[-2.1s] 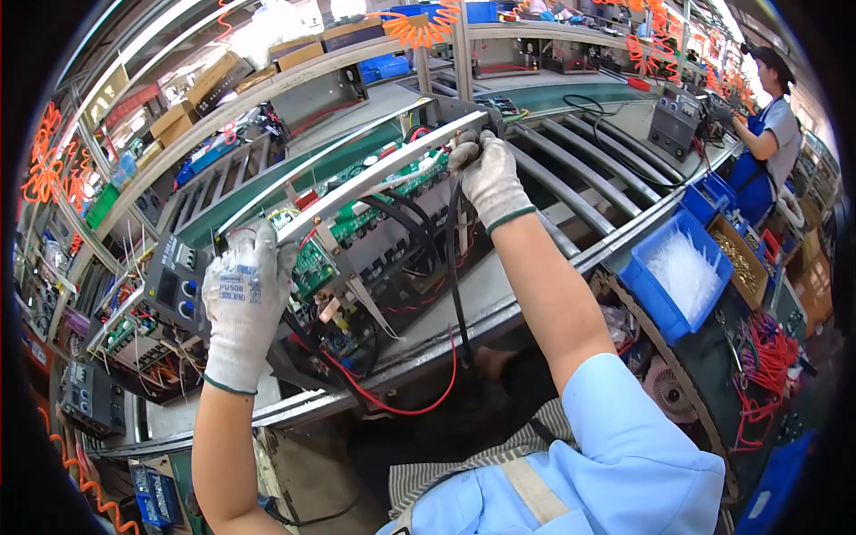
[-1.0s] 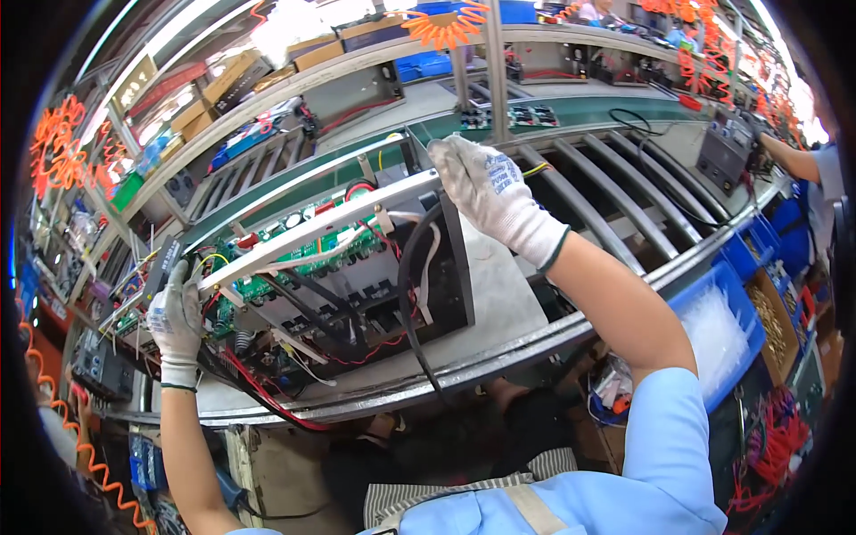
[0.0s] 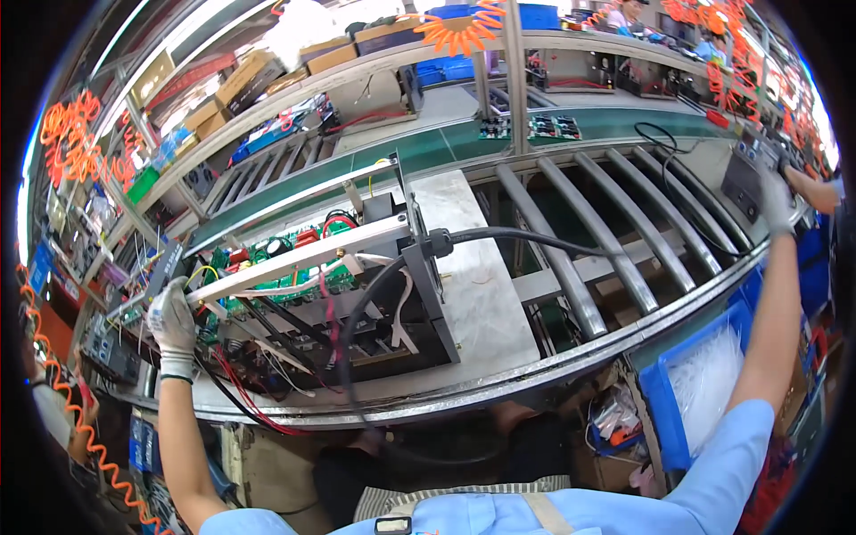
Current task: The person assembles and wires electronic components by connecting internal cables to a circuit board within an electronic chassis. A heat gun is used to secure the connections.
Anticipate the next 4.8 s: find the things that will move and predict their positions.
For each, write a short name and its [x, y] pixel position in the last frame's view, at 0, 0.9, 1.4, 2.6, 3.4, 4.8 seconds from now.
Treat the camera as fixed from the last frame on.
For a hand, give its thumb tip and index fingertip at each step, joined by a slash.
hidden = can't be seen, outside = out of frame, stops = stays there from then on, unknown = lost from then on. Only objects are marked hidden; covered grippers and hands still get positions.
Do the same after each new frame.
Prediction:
open electronic chassis with green circuit board: [314, 294] [337, 295] [330, 295] [307, 306] stops
thick black power cable: [542, 239] [643, 186] [575, 152] [730, 127] [509, 420] [525, 450]
left hand: [191, 283]/[195, 272] [212, 287]/[210, 275] [210, 283]/[211, 273] [235, 264]/[192, 217] [493, 438]/[508, 425] [502, 448]/[530, 389]
right hand: [771, 183]/[769, 182] [736, 176]/[744, 153] [662, 126]/[662, 117] unknown

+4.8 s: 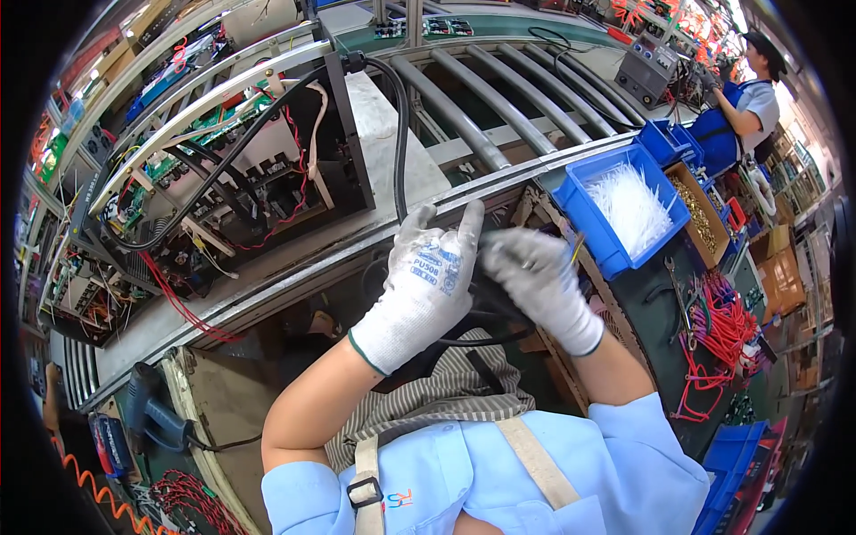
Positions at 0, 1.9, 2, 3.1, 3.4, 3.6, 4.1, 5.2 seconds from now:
open electronic chassis with green circuit board: [221, 174] [221, 174] [221, 174] [221, 174] [221, 174] [221, 174] [235, 177] [277, 172]
thick black power cable: [461, 308] [475, 251] [471, 251] [577, 5] outside [384, 6] hidden hidden
left hand: [456, 281]/[469, 209] [499, 262]/[491, 279] [503, 260]/[495, 271] [182, 290]/[174, 283] [272, 237]/[246, 228] [274, 233]/[245, 220] [207, 248]/[204, 239] [247, 245]/[260, 213]
right hand: [490, 256]/[485, 240] [500, 306]/[498, 246] [502, 303]/[501, 248] outside outside [382, 13]/outside [363, 21]/[366, 21] [201, 165]/[203, 168]

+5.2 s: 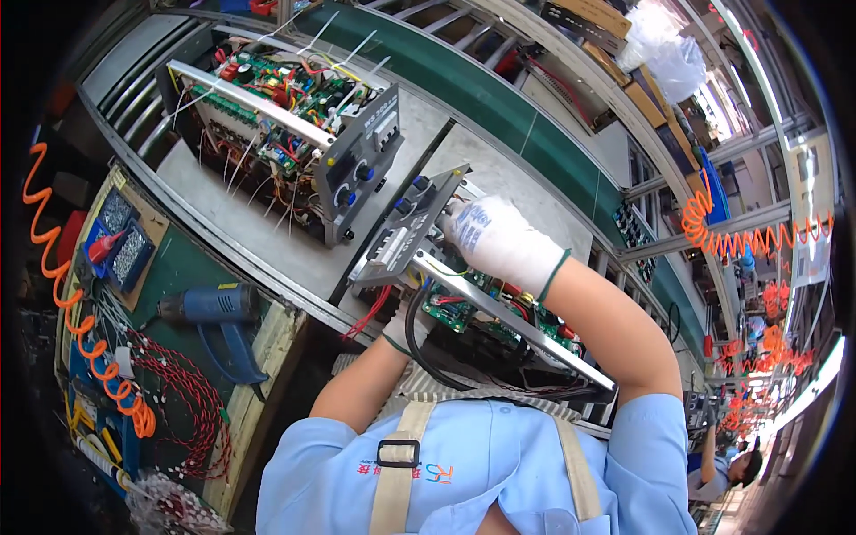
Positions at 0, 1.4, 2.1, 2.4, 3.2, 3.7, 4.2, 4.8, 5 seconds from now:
open electronic chassis with green circuit board: [495, 321] [504, 279] [500, 279] [505, 279] [514, 292] [512, 293] [511, 295] [501, 293] [503, 293]
wire harness with white connector: hidden [440, 238] [422, 224] hidden hidden hidden hidden hidden hidden
left hand: [407, 276]/[436, 266] [429, 237]/[436, 232] [396, 250]/[407, 242] [393, 256]/[398, 251] [390, 212]/[397, 201] [369, 206]/[374, 193] [364, 216]/[368, 201] [381, 210]/[387, 197] [363, 220]/[368, 204]
right hand: [466, 240]/[461, 235] [464, 269]/[469, 236] [433, 346]/[437, 284] [456, 351]/[460, 301] [443, 351]/[450, 303] [438, 352]/[446, 302] [444, 348]/[451, 305] [441, 351]/[449, 299] [441, 347]/[449, 298]

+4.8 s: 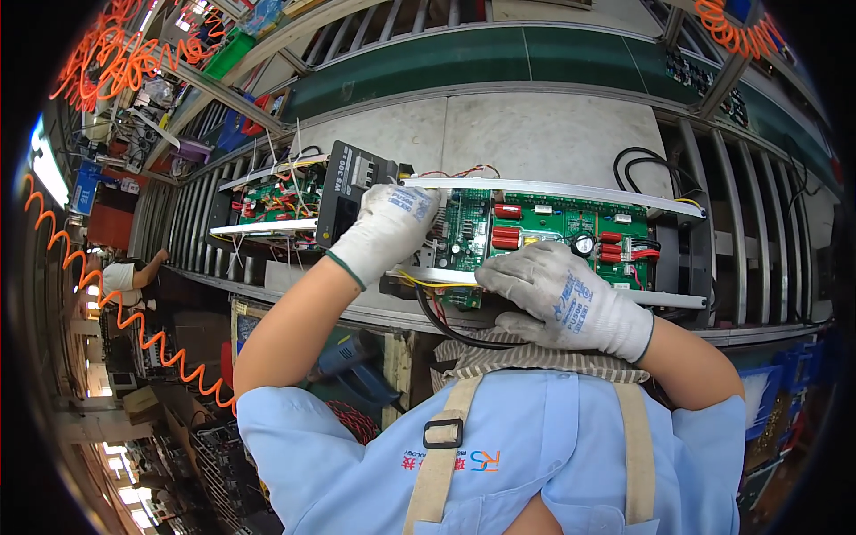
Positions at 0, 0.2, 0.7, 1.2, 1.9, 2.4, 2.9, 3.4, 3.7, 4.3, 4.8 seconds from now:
red and black twisted wire: [465, 170] [465, 170] [465, 170] [465, 170] [465, 170] [465, 170] [465, 170] [465, 170] [475, 176] [475, 185] [476, 194]
wire harness with white connector: hidden hidden hidden [423, 209] [460, 200] [442, 213] [446, 225] [444, 237] hidden hidden hidden
left hand: [423, 221]/[427, 206] [419, 236]/[419, 219] [421, 218]/[423, 208] [421, 202]/[420, 193] [457, 204]/[459, 197] [436, 212]/[431, 202] [432, 228]/[427, 217] [422, 222]/[432, 204] [439, 213]/[443, 206] [464, 223]/[464, 208] [491, 254]/[490, 237]
right hand: [509, 326]/[484, 278] [510, 323]/[485, 277] [509, 321]/[486, 278] [520, 320]/[499, 276] [478, 208]/[468, 184] [504, 204]/[496, 173] [505, 211]/[498, 181] [504, 195]/[500, 176] [474, 172]/[463, 169] [481, 189]/[472, 187] [501, 174]/[491, 172]

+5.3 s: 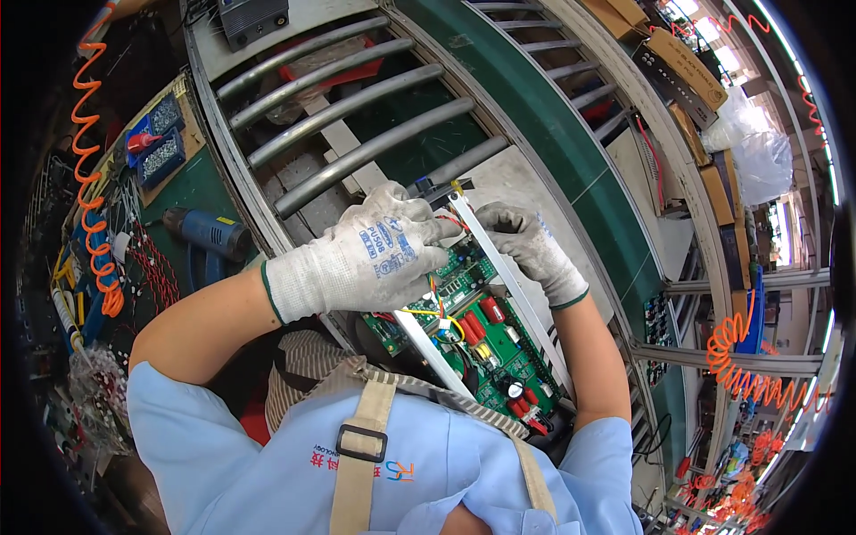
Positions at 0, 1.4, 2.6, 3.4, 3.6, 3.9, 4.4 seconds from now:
red and black twisted wire: [455, 223] [467, 261] [458, 219] [459, 221] [465, 220] [418, 213] [476, 229]
left hand: [421, 282]/[432, 262] [440, 278]/[454, 259] [388, 244]/[367, 230] [386, 246]/[373, 237] [400, 245]/[385, 236] [415, 238]/[426, 210] [449, 267]/[454, 248]
right hand: [477, 239]/[473, 227] [475, 285]/[479, 263] [481, 248]/[479, 246] [481, 250]/[477, 247] [489, 247]/[486, 244] [504, 247]/[500, 239] [490, 236]/[472, 225]

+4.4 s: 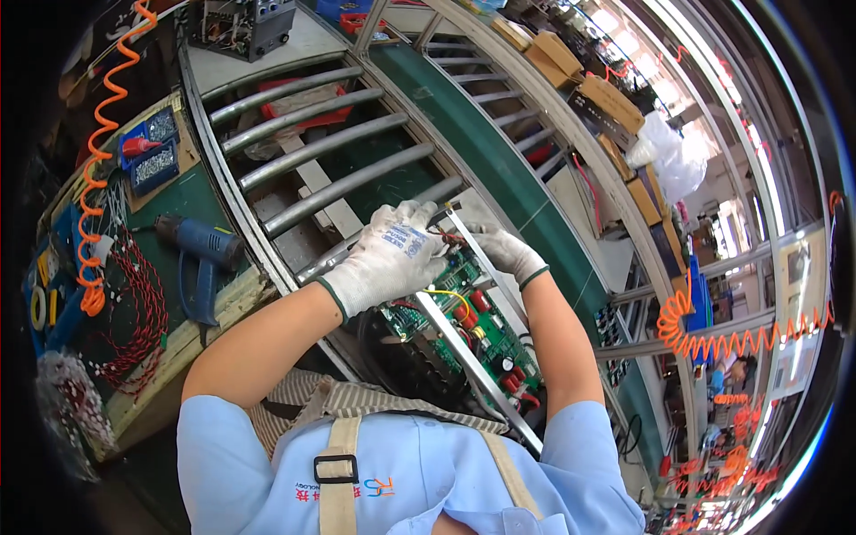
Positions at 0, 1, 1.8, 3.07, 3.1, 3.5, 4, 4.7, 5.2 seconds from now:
red and black twisted wire: [452, 237] hidden [443, 223] [452, 246] [455, 248] [458, 255] [460, 262] hidden hidden
left hand: [437, 263]/[439, 248] [404, 240]/[430, 205] [410, 249]/[416, 239] [433, 271]/[439, 261] [436, 269]/[441, 259] [445, 278]/[447, 269] [442, 280]/[449, 267] [406, 267]/[402, 260] [391, 259]/[389, 253]
right hand: [460, 247]/[444, 238] [437, 223]/[433, 221] [450, 234]/[454, 233] [513, 273]/[527, 243] [513, 274]/[524, 247] [462, 284]/[464, 266] [467, 275]/[464, 265] [452, 263]/[440, 251] [438, 271]/[423, 258]

